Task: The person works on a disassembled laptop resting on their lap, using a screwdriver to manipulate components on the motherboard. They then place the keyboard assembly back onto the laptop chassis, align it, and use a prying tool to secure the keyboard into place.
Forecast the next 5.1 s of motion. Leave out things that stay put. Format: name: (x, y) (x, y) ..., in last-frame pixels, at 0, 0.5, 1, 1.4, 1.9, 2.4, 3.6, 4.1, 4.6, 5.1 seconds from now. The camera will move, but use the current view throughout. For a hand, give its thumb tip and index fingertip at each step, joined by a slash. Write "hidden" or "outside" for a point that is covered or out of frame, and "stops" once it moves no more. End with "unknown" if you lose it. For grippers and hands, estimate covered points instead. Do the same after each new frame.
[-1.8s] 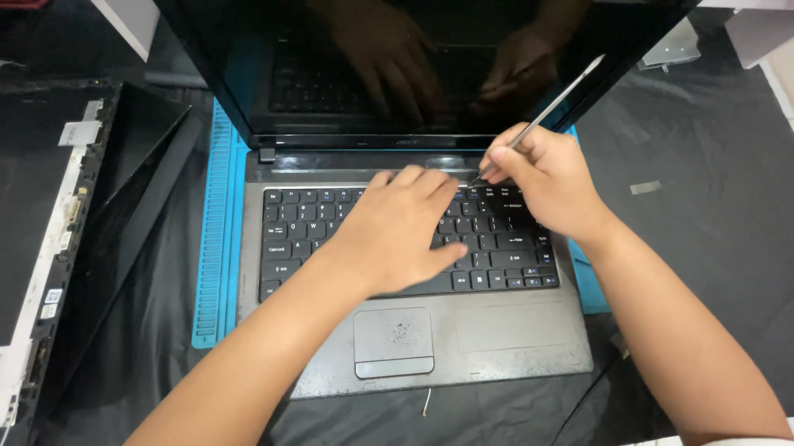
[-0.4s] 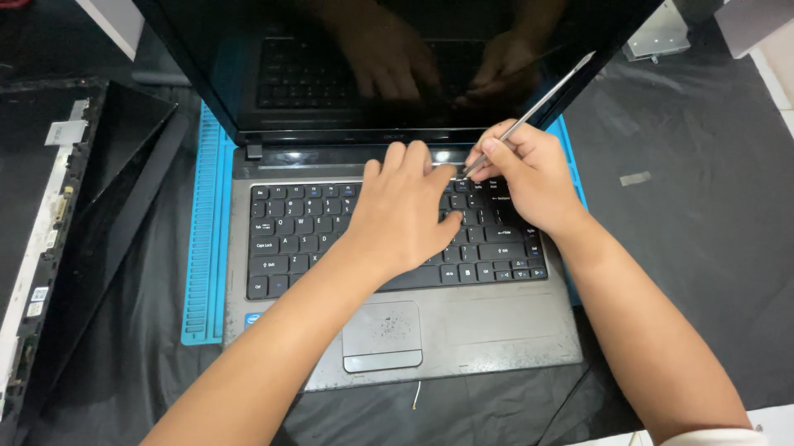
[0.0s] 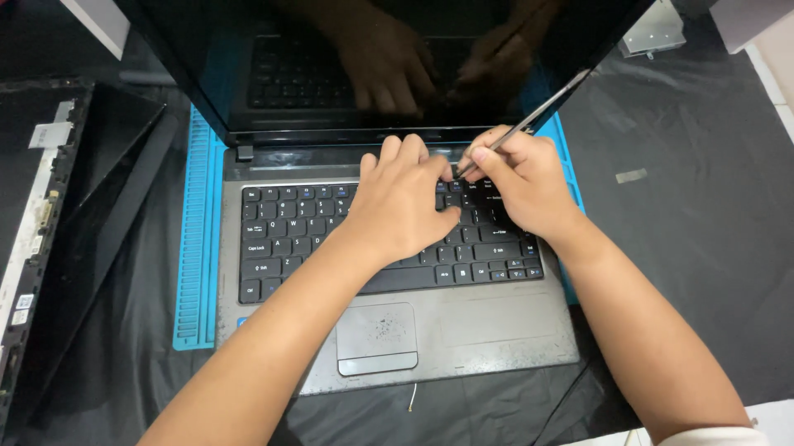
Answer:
metal pry tool: (524, 123) (510, 120) (522, 133) (523, 123) (524, 122) (524, 123) (514, 120) (511, 129) (518, 139) (506, 133)
left hand: (452, 218)/(445, 184) (428, 212)/(425, 164) (417, 219)/(424, 181) (430, 220)/(437, 185) (442, 216)/(438, 187) (441, 205)/(441, 185) (441, 180)/(422, 190) (432, 180)/(419, 188) (390, 222)/(384, 187) (371, 242)/(376, 191)
right hand: (479, 148)/(471, 155) (471, 150)/(466, 154) (478, 155)/(469, 155) (480, 144)/(472, 148) (482, 144)/(472, 152) (483, 142)/(474, 151) (470, 146)/(461, 151) (467, 148)/(457, 153) (459, 165)/(458, 160) (452, 161)/(449, 155)

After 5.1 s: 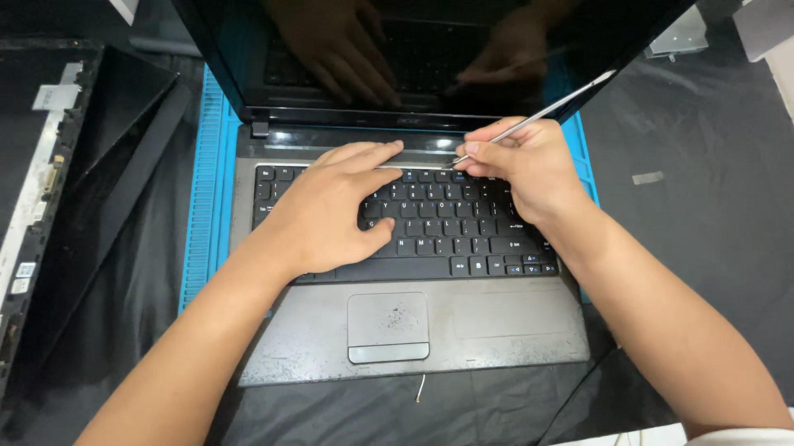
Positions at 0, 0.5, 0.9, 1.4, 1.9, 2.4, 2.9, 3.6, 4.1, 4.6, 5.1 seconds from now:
metal pry tool: (531, 119) (527, 115) (525, 113) (481, 99) (459, 80) (386, 105) (388, 161) (406, 80) (286, 95) (259, 88) (326, 96)
left hand: (388, 225)/(395, 173) (392, 220)/(399, 169) (434, 198)/(436, 159) (452, 156)/(445, 153) (444, 151)/(442, 140) (408, 157)/(401, 152) (405, 172)/(399, 171) (407, 156)/(404, 148) (339, 153)/(333, 147) (307, 151)/(299, 148) (343, 144)/(337, 143)
right hand: (473, 145)/(470, 140) (465, 142)/(464, 137) (465, 136)/(460, 135) (474, 172)/(474, 151) (455, 176)/(468, 168) (459, 164)/(465, 166) (457, 166)/(466, 167) (457, 168)/(466, 170) (446, 170)/(467, 171) (447, 169)/(469, 172) (435, 171)/(464, 172)

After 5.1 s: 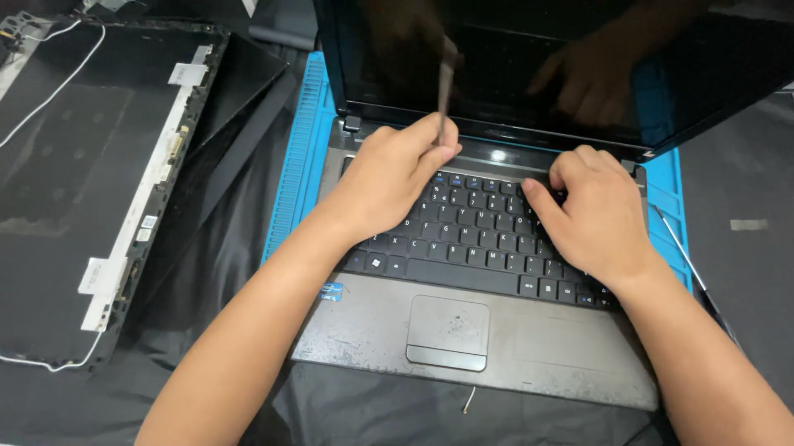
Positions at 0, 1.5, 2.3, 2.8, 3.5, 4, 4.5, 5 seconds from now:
metal pry tool: (444, 102) (285, 102) (269, 116) (269, 115) (274, 115) (275, 116) (355, 94) (377, 106)
black laptop keyboard with silver back: (478, 233) (473, 227) (478, 232) (480, 229) (480, 231) (506, 207) (486, 205) (476, 206)
left hand: (452, 148)/(445, 147) (318, 138)/(324, 138) (310, 133)/(321, 134) (312, 133)/(322, 136) (308, 136)/(317, 141) (308, 136)/(319, 142) (342, 155)/(356, 163) (367, 160)/(355, 182)
right hand: (530, 186)/(559, 190) (370, 172)/(410, 182) (354, 167)/(391, 172) (345, 164)/(391, 173) (343, 170)/(389, 179) (371, 125)/(420, 150) (361, 133)/(403, 154) (524, 222)/(540, 145)

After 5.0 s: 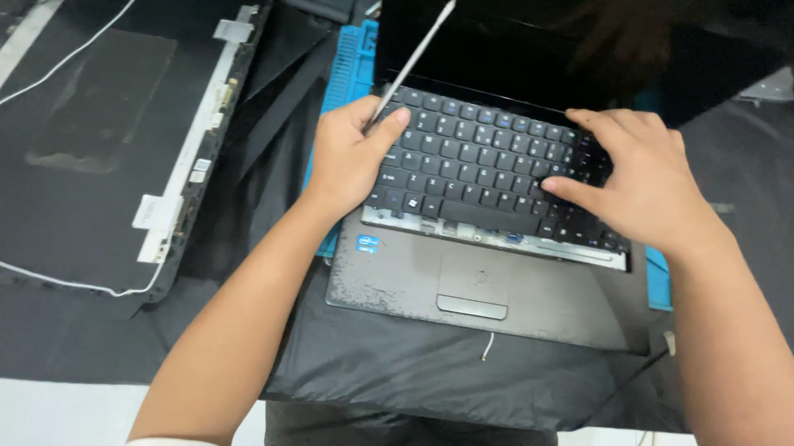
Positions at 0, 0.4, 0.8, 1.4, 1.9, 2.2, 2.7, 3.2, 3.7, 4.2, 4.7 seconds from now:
metal pry tool: (408, 68) (415, 78) (397, 43) (417, 139) (426, 169) (429, 166) (434, 177) stops
black laptop keyboard with silver back: (502, 171) (514, 182) (516, 206) (499, 270) (500, 274) (509, 271) (515, 253) (534, 241) (545, 260) (519, 271) (473, 281)
left hand: (404, 115)/(387, 139) (409, 112)/(391, 134) (385, 94)/(390, 121) (414, 149)/(413, 168) (425, 166)/(429, 166) (420, 168)/(432, 156) (440, 135)/(452, 138) (389, 222)/(391, 207) (386, 243)/(392, 226) (373, 253)/(375, 231) (377, 254)/(370, 255)
right hand: (549, 187)/(572, 113) (573, 213)/(607, 144) (586, 229)/(641, 189) (598, 302)/(590, 279) (598, 302)/(594, 282) (609, 295)/(604, 279) (618, 273)/(621, 255) (631, 259)/(640, 232) (712, 295)/(788, 256) (672, 313)/(675, 286) (546, 245)/(515, 230)

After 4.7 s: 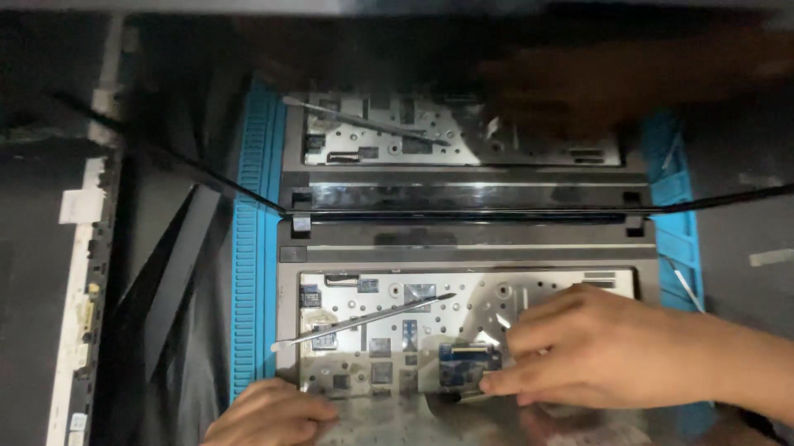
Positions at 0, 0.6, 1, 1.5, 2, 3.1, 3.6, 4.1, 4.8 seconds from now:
black laptop keyboard with silver back: (447, 424) (432, 435) (457, 438) (467, 436) (473, 438) (469, 420) outside outside outside
left hand: (315, 424)/(308, 422) (319, 442)/(328, 429) outside/(318, 440) (309, 439)/(322, 426) (317, 431)/(321, 417) (331, 431)/(337, 417) outside/(347, 442) outside (493, 420)/(490, 411)
right hand: (530, 400)/(483, 386) (522, 391)/(496, 356) (516, 389)/(496, 353) (519, 400)/(501, 370) (515, 394)/(502, 369) (509, 376)/(495, 354) outside outside outside

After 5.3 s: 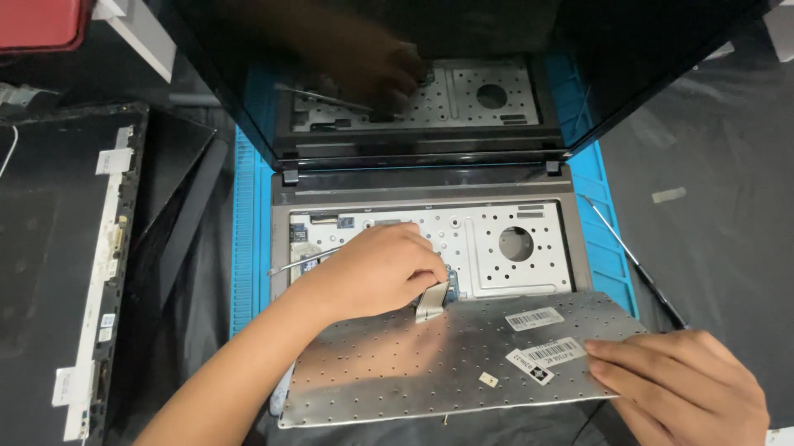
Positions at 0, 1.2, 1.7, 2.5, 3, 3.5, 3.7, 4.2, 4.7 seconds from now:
black laptop keyboard with silver back: (468, 359) (470, 357) (467, 351) (467, 350) (468, 360) (464, 362) (450, 346) stops
left hand: (431, 278)/(435, 283) (418, 290)/(429, 289) (408, 291)/(413, 287) (409, 290)/(420, 283) (413, 289)/(429, 287) (411, 293)/(427, 293) (411, 290)/(427, 291) (409, 294)/(418, 297) (401, 290)/(422, 286)
right hand: (601, 377)/(601, 362) (606, 375)/(604, 361) (606, 383)/(601, 370) (612, 390)/(602, 371) (613, 404)/(597, 392) (612, 406)/(596, 386) (576, 370)/(567, 334) (455, 277)/(450, 267) (465, 291)/(448, 277)

